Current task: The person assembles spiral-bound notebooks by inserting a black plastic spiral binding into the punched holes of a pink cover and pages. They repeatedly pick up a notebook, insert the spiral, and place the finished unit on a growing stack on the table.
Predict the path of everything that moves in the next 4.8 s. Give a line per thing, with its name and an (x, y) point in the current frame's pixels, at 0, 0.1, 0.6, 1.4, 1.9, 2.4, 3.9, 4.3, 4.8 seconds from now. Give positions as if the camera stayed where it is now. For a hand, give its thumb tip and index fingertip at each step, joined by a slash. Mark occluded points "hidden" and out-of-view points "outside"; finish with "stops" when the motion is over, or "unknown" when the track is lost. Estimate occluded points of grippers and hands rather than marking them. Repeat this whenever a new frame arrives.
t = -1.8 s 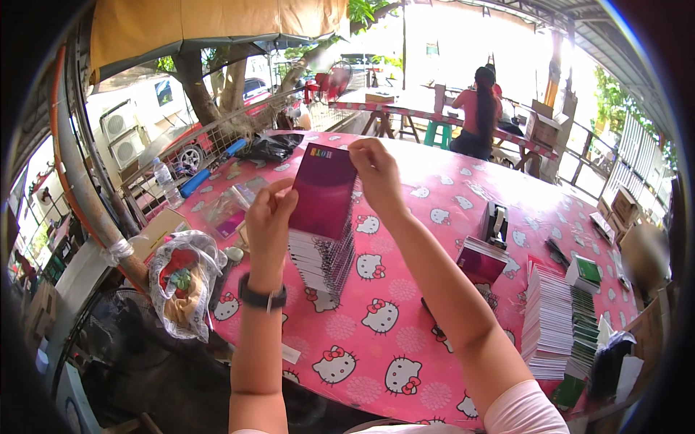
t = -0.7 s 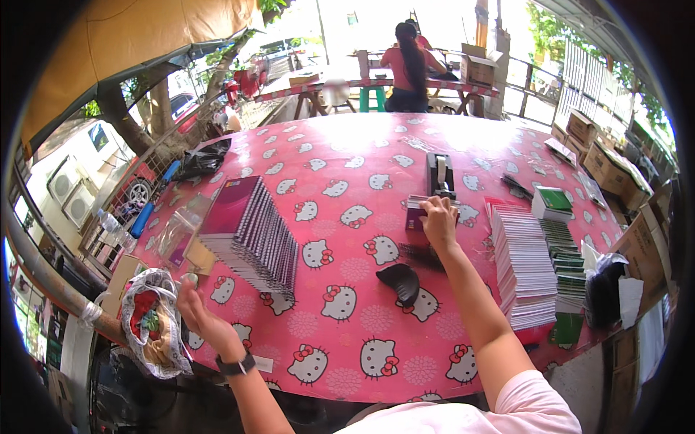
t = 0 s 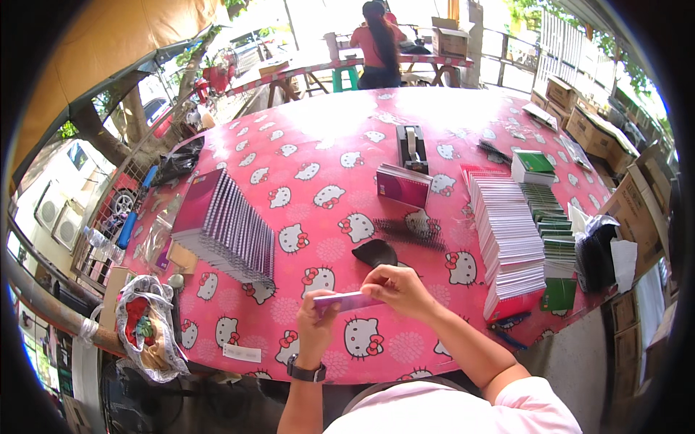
purple notebook: (347, 302) (352, 311) (367, 324) (356, 308) (357, 308) (348, 320) (367, 332) (366, 323) (361, 314)
black curved rubber pad: (377, 254) (377, 254) (377, 254) (377, 254) (377, 254) (379, 258) (399, 326) (402, 310) (394, 302)
black spiral coil: hidden hidden (396, 236) (407, 286) (403, 299) (416, 305) (414, 343) (418, 328) (403, 319)
left hand: (339, 306)/(331, 295) (340, 314)/(332, 305) (358, 320)/(365, 304) (362, 308)/(368, 294) (364, 311)/(367, 303) (392, 323)/(383, 311) (378, 338)/(370, 313) (384, 326)/(371, 299) (349, 305)/(319, 275)
right hand: (365, 291)/(366, 283) (366, 296)/(365, 290) (396, 247)/(392, 245) (395, 293)/(388, 285) (395, 304)/(389, 297) (401, 268)/(377, 251) (405, 342)/(393, 323) (407, 310)/(395, 302) (401, 309)/(387, 302)

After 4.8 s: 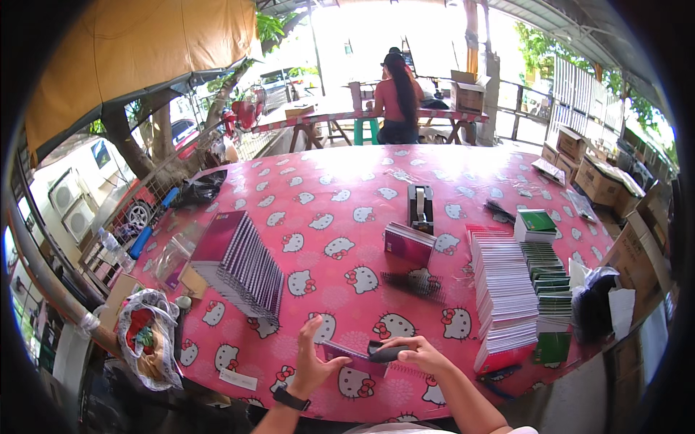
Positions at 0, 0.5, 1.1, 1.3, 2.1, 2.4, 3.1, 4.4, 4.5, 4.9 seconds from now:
purple notebook: (355, 359) (349, 367) (358, 367) (356, 355) (357, 364) (357, 366) (334, 353) (215, 239) stops
black curved rubber pad: (387, 350) (371, 364) (377, 327) (361, 331) stops
black spiral coil: (394, 367) (381, 376) (370, 367) (360, 348) (355, 341) (355, 344) (333, 335) hidden hidden hidden
left hand: (345, 350)/(319, 320) (344, 368)/(337, 357) (344, 364)/(340, 356) (345, 347)/(345, 341) (340, 343)/(341, 335) (342, 344)/(343, 337) (331, 335)/(325, 326) (189, 247)/(194, 239) (189, 250)/(197, 240) (168, 271)/(162, 259)
right hand: (392, 357)/(381, 350) (376, 369)/(369, 356) (375, 343)/(382, 313) (353, 361)/(351, 338) (350, 344)/(346, 327) (351, 343)/(350, 330) (330, 335)/(334, 328) (242, 206)/(246, 201) (233, 209)/(239, 206) (257, 224)/(263, 210)

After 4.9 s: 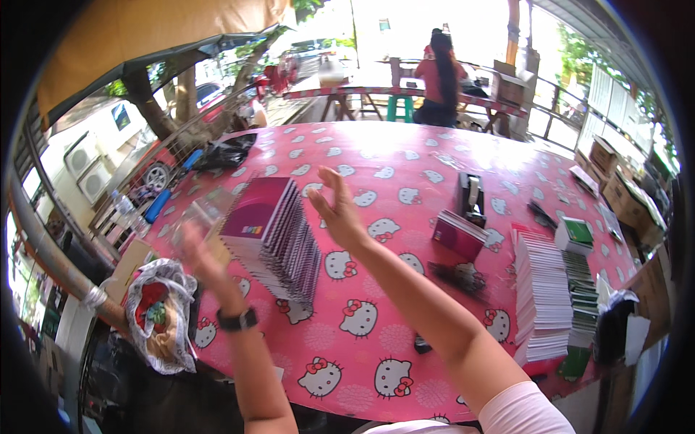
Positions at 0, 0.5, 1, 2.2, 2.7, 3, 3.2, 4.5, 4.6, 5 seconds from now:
purple notebook: hidden (459, 238) (456, 229) (386, 354) (382, 352) (380, 351) (380, 351) (383, 344) (387, 352) (380, 359)
black spiral coil: hidden hidden hidden (455, 271) (421, 305) (445, 331) (445, 335) (447, 325) (436, 329) (421, 345)
left hand: (196, 238)/(189, 224) (256, 335)/(243, 320) (359, 339)/(345, 319) (383, 357)/(396, 344) (394, 353)/(403, 338) (392, 354)/(402, 343) (392, 354)/(404, 343) (395, 353)/(408, 342) (396, 354)/(411, 341) (402, 360)/(410, 346)
right hand: (312, 192)/(319, 177) (475, 232)/(475, 225) (464, 230)/(467, 227) (451, 279)/(454, 275) (421, 312)/(420, 292) (433, 336)/(430, 324) (431, 343)/(428, 329) (435, 330)/(442, 315) (430, 329)/(440, 314) (415, 341)/(423, 325)

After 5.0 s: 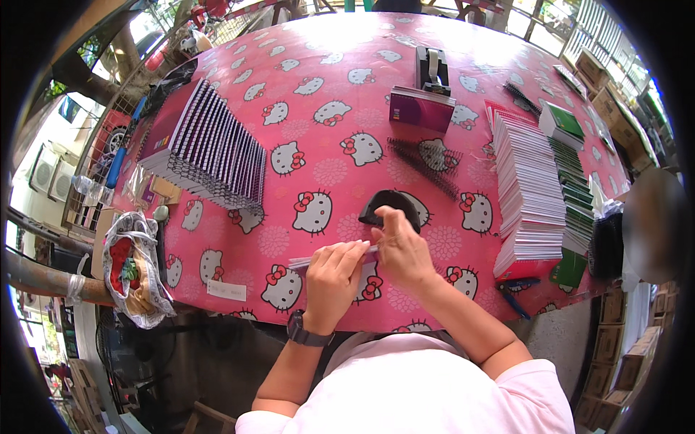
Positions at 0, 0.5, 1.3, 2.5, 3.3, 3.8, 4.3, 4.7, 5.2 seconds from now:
purple notebook: (335, 259) (334, 265) (332, 269) (336, 279) (339, 275) (341, 269) (336, 272) (354, 266) (356, 258)
black curved rubber pad: (391, 208) (391, 208) (391, 208) (382, 252) (364, 261) (359, 250) (351, 241) (347, 258) (378, 212)
black spiral coil: (382, 237) (397, 250) (395, 264) (389, 281) (389, 274) (380, 266) (368, 273) (381, 264) (357, 231)
left hand: (361, 257)/(367, 240) (358, 261)/(362, 251) (376, 268)/(368, 260) (356, 279)/(345, 270) (363, 278)/(335, 235) (346, 268)/(322, 256) (346, 274)/(322, 262) (350, 267)/(329, 254) (353, 246)/(342, 229)
right hand: (375, 232)/(382, 213) (388, 258)/(377, 244) (383, 266)/(369, 236) (382, 257)/(376, 245) (368, 262)/(359, 248) (371, 252)/(358, 247) (356, 239)/(357, 234) (364, 266)/(353, 246) (357, 243)/(352, 221)

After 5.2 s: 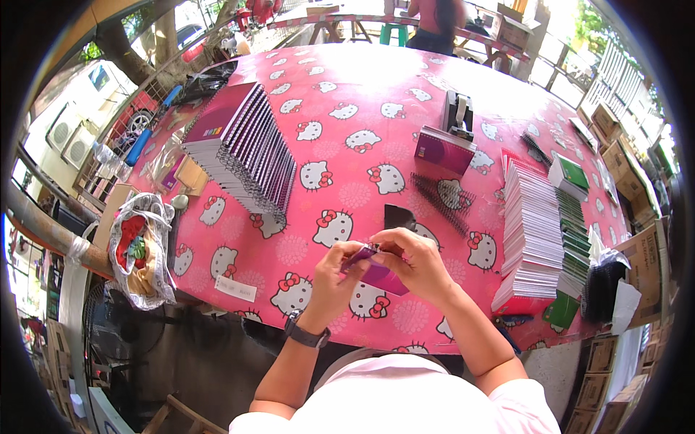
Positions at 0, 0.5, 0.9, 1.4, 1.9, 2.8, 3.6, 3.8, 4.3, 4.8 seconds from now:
purple notebook: (376, 272) (362, 274) (342, 275) (276, 228) (218, 112) stops
purple notebook: hidden hidden hidden hidden hidden (443, 155) (444, 156) (380, 204) (355, 276) (351, 271)
black spiral coil: (376, 251) (367, 252) (344, 246) (293, 211) hidden hidden hidden hidden hidden hidden
left hand: (370, 264)/(361, 247) (356, 258)/(353, 249) (337, 249)/(332, 243) (296, 212)/(266, 188) (198, 110)/(189, 108) (210, 255)/(205, 247) (263, 255)/(250, 241) (347, 243)/(346, 212) (365, 276)/(377, 264) (365, 270)/(376, 259)
right hand: (375, 261)/(373, 241) (360, 261)/(364, 241) (339, 254)/(349, 239) (306, 203)/(298, 193) (251, 78)/(255, 77) (456, 158)/(471, 156) (469, 158)/(477, 159) (406, 203)/(412, 193) (420, 194)/(428, 190) (437, 186)/(443, 181)

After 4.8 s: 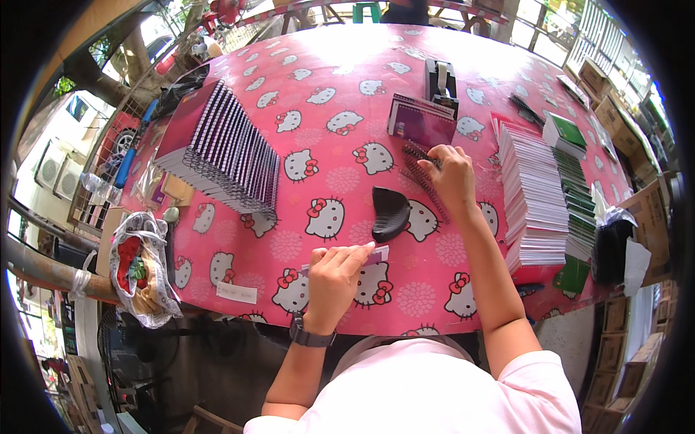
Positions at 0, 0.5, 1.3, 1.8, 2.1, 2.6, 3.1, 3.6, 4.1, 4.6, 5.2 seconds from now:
purple notebook: (347, 260) (344, 260) (343, 266) (343, 270) (341, 269) (346, 276) (343, 274) (340, 270) (344, 272) (359, 267) (368, 272)
black curved rubber pad: (390, 213) (390, 213) (390, 213) (390, 213) (382, 215) (402, 235) (382, 265) (365, 264) (348, 250) (371, 214) (379, 208)
black spiral coil: (428, 163) (381, 204) (411, 253) (408, 262) (413, 263) (411, 282) (394, 286) (373, 281) (352, 274) (361, 253) (363, 245)
left hand: (362, 257)/(371, 244) (362, 257)/(371, 244) (366, 264)/(373, 254) (384, 270)/(374, 260) (383, 273)/(374, 262) (368, 280)/(354, 269) (366, 281)/(344, 236) (326, 267)/(301, 238) (314, 263)/(306, 244) (326, 248)/(325, 232) (344, 246)/(341, 232)
right hand: (426, 159)/(432, 154) (376, 215)/(369, 189) (393, 263)/(383, 249) (388, 264)/(374, 240) (384, 246)/(371, 202) (413, 250)/(388, 237) (385, 270)/(375, 260) (372, 276)/(354, 263) (343, 261)/(344, 247) (339, 255)/(337, 221) (357, 245)/(355, 224)

